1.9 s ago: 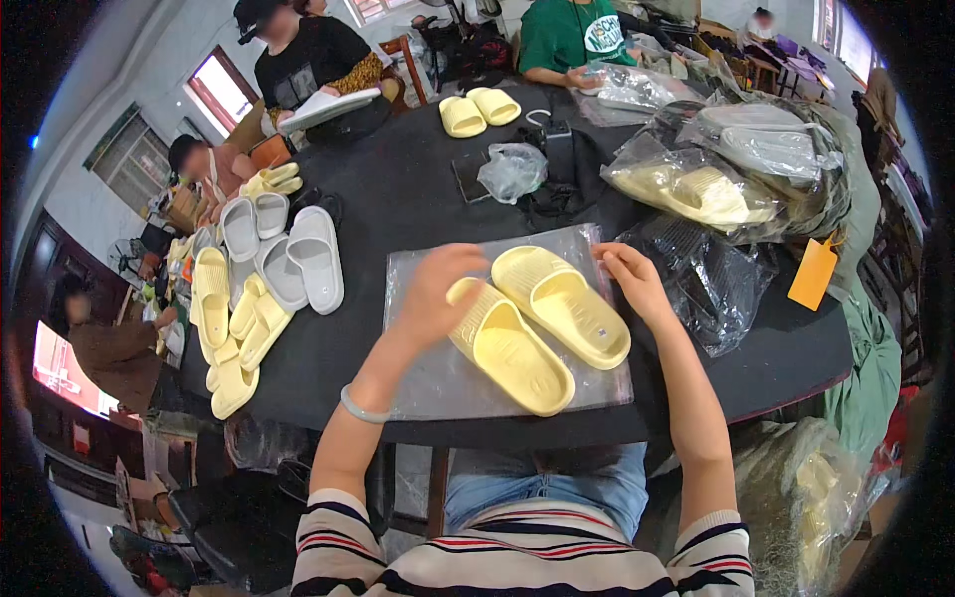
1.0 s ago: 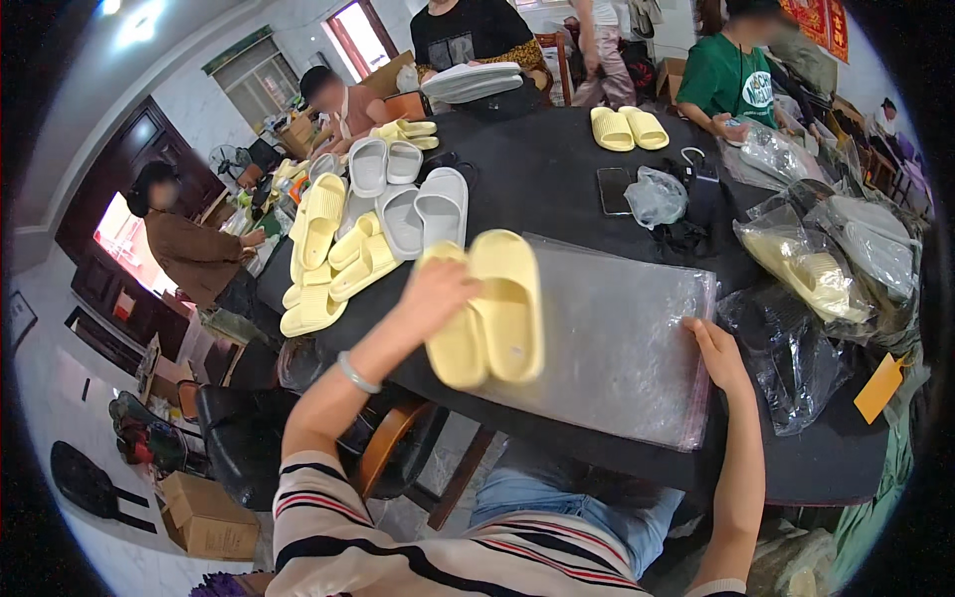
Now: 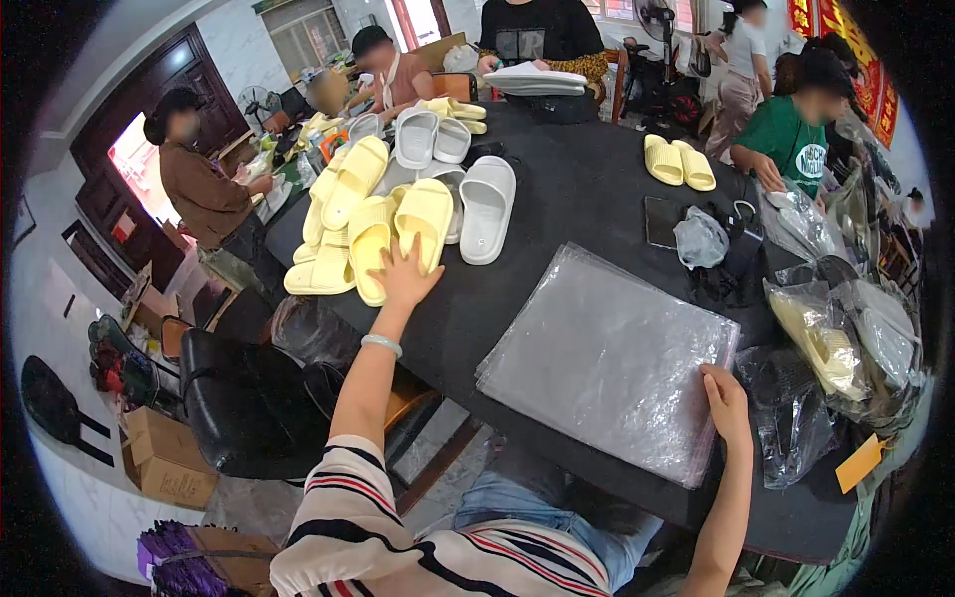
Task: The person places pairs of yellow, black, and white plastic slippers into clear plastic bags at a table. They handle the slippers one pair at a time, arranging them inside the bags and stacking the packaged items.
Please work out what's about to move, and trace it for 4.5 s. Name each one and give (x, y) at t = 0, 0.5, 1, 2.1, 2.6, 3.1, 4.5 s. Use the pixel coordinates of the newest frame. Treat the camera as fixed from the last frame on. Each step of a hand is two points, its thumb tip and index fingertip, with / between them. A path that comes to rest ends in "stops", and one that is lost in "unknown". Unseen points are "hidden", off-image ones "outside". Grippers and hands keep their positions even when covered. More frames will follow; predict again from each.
pair of yellow slippers: (400, 236) (381, 226) (363, 218) (339, 215) (381, 215) stops
left hand: (442, 273)/(416, 234) (406, 273)/(393, 229) (387, 268)/(381, 225) (347, 255)/(333, 219) (536, 300)/(532, 274) (538, 309)/(535, 275) (538, 317)/(541, 285)
right hand: (710, 378)/(706, 369) (711, 378)/(706, 371) (711, 384)/(707, 379) (713, 382)/(715, 372) (701, 381)/(721, 356) (687, 386)/(710, 359) (682, 403)/(699, 368)

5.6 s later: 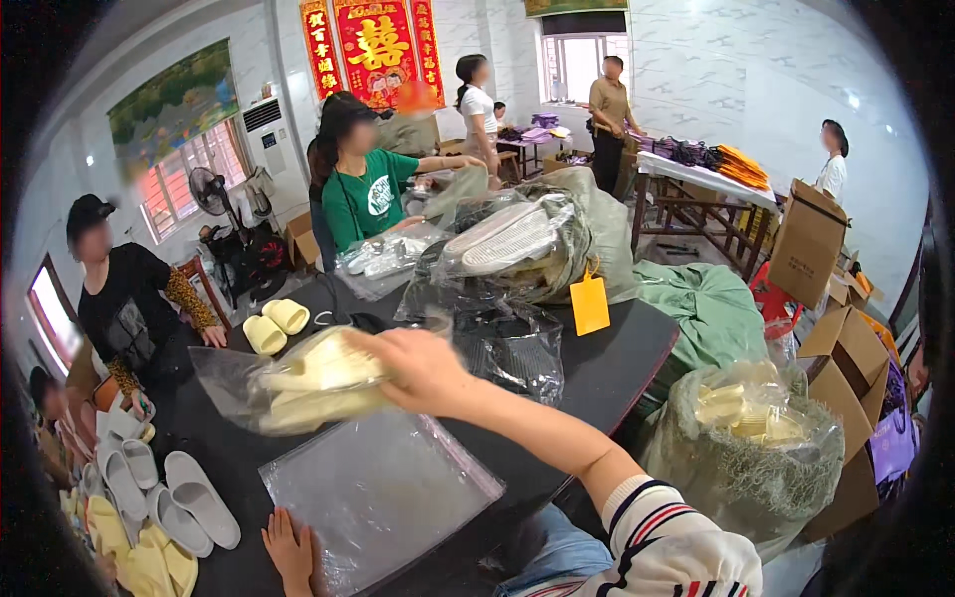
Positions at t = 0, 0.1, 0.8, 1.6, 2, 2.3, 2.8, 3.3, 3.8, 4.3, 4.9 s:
pair of yellow slippers: (321, 384) (316, 395) (361, 494) stops
clear plastic bag: (306, 382) (302, 392) (361, 491) (366, 491) (363, 490) (368, 493) stops
left hand: (305, 531)/(281, 511) (306, 530)/(282, 510) (305, 532)/(282, 512) (283, 540)/(285, 531) (284, 548)/(282, 538) (282, 550)/(279, 540) (277, 559)/(278, 548) (286, 543)/(277, 523) (305, 546)/(285, 522) stops
right hand: (391, 378)/(359, 325) (365, 395)/(328, 349) (402, 470)/(412, 457) (386, 460)/(382, 462) (400, 407)/(386, 436) (432, 505)/(438, 507) (439, 479)/(438, 483) (424, 418)/(421, 467) (404, 425)/(392, 437) (417, 414)/(405, 417) (410, 426)/(397, 419)

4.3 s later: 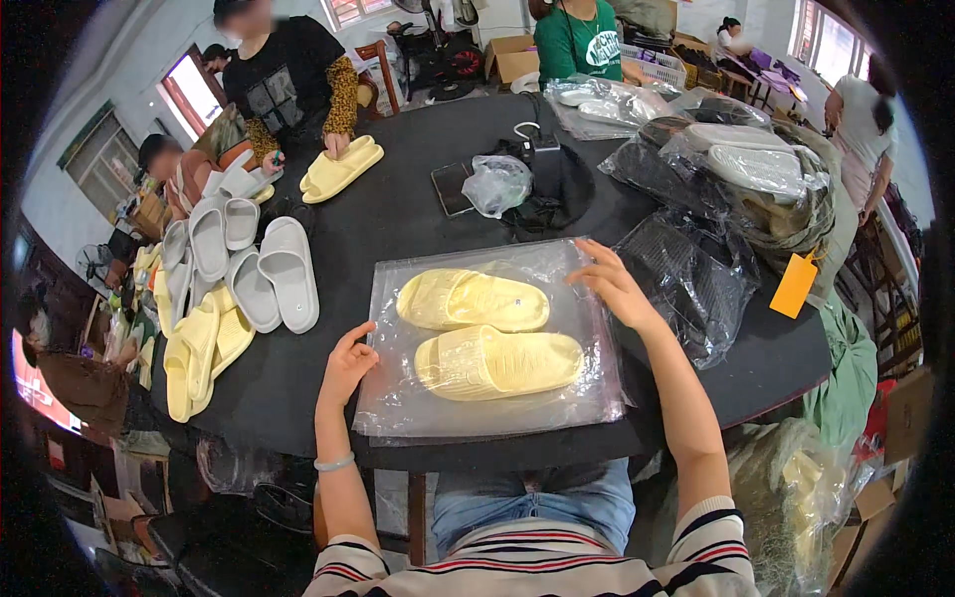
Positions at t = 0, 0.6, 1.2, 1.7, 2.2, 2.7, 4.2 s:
pair of yellow slippers: (486, 331) (486, 331) (486, 331) (481, 326) (484, 336) (466, 329) (498, 323)
left hand: (376, 356)/(369, 324) (375, 357)/(370, 326) (374, 350)/(368, 321) (384, 284)/(379, 270) (383, 286)/(385, 276) (400, 283)/(398, 271) (413, 291)/(393, 272)
right hand: (584, 282)/(567, 276) (565, 288)/(555, 273) (562, 298)/(569, 272) (526, 359)/(513, 320) (538, 358)/(522, 332) (488, 340)/(478, 329) (535, 335)/(535, 319)

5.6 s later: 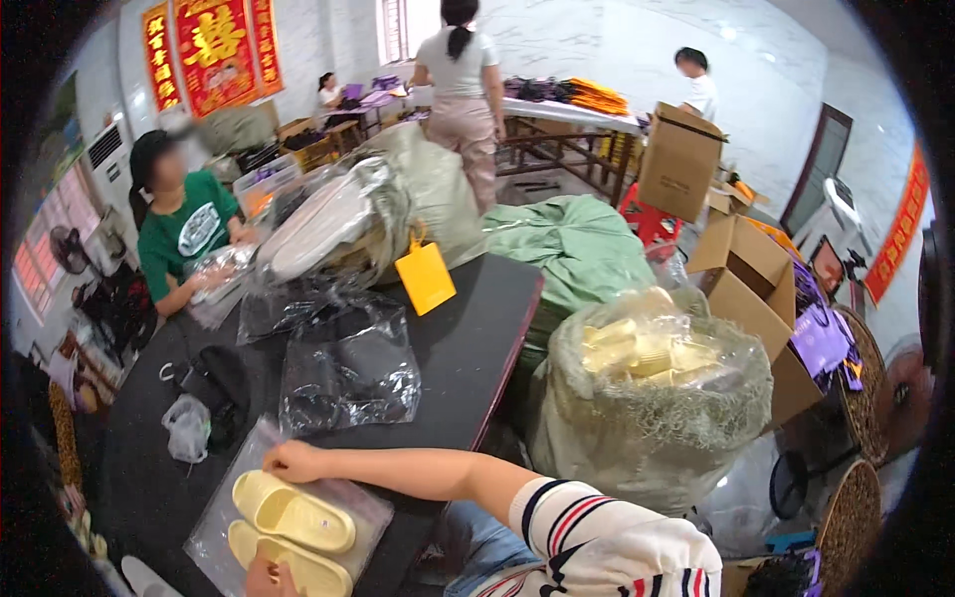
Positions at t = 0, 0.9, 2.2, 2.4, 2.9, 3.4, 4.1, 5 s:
pair of yellow slippers: (291, 537) outside hidden hidden hidden hidden hidden hidden
pair of black slippers: (351, 366) (351, 366) (351, 366) (351, 366) (351, 366) (337, 377) (247, 475) (258, 547)
clear plastic bag: (351, 369) (351, 369) (351, 369) (351, 369) (351, 369) (338, 380) (247, 475) (271, 538)
left hand: (275, 565)/(263, 550) outside outside outside outside/(200, 588) (245, 582)/(219, 571) (247, 579)/(220, 569) (232, 587)/(218, 576)
right hand: (273, 474)/(267, 471) (287, 468)/(280, 464) (287, 474)/(280, 472) (285, 476)/(279, 474) (286, 402)/(272, 383) (333, 356)/(336, 339) (262, 412)/(252, 393) (283, 469)/(306, 487)

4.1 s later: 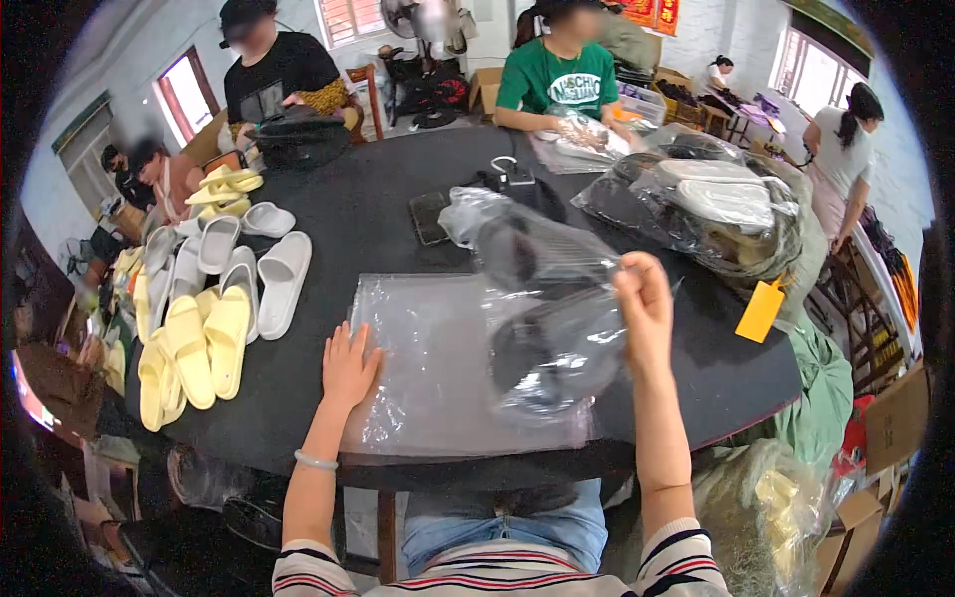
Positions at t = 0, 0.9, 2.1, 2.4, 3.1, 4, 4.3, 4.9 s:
pair of black slippers: (549, 310) (449, 355) (459, 362) (453, 361) (445, 363) (580, 357) (656, 308) (479, 366)
clear plastic bag: (546, 310) (466, 359) (473, 363) (467, 363) (464, 364) (467, 361) (470, 361) (463, 364)
left hand: (375, 353)/(361, 325) (355, 346)/(353, 328) (366, 353)/(361, 340) (362, 348)/(362, 335) (361, 349)/(356, 331) (361, 351)/(356, 330) (372, 347)/(365, 325) (389, 361)/(376, 328)
right hand: (612, 282)/(616, 261) (549, 328)/(539, 355) (557, 321)/(539, 318) (512, 380)/(506, 326) (481, 382)/(466, 363) (580, 365)/(570, 352) (676, 309)/(670, 293) (466, 378)/(464, 345)

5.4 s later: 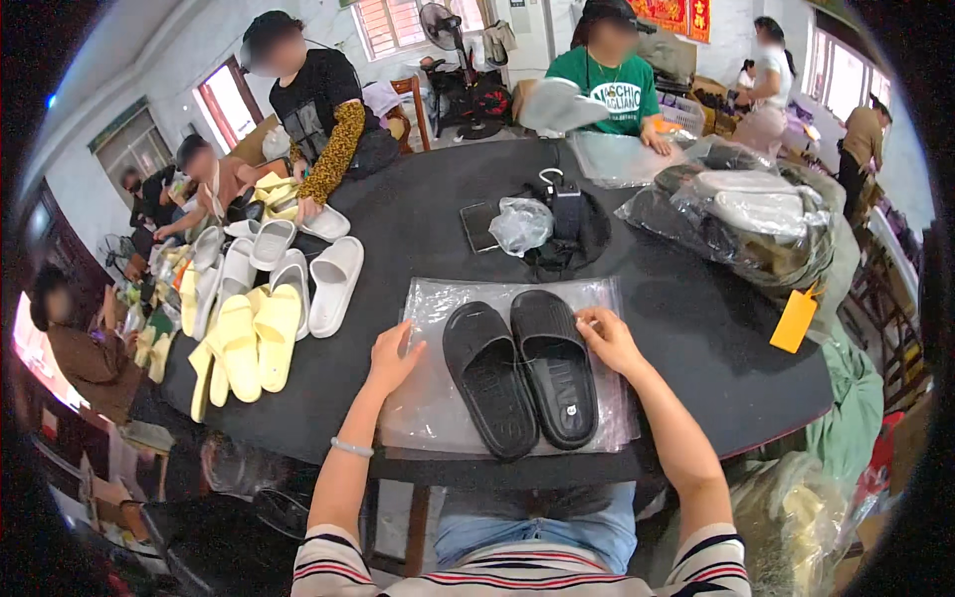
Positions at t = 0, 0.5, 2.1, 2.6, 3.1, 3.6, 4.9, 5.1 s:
pair of black slippers: (522, 372) (522, 372) (285, 345) (277, 336) (228, 337) stops
left hand: (422, 346)/(410, 322) (417, 280)/(414, 287) (296, 354)/(288, 339) (331, 360)/(308, 347) (282, 364)/(263, 353) (260, 371)/(246, 358) (410, 394)/(390, 360) (411, 389)/(392, 357)
right hand: (581, 322)/(580, 313) (578, 321)/(582, 307) (587, 327)/(588, 310) (592, 328)/(590, 311) (597, 327)/(595, 311) (592, 329)/(590, 313) (667, 262)/(694, 238) (705, 219)/(733, 209)

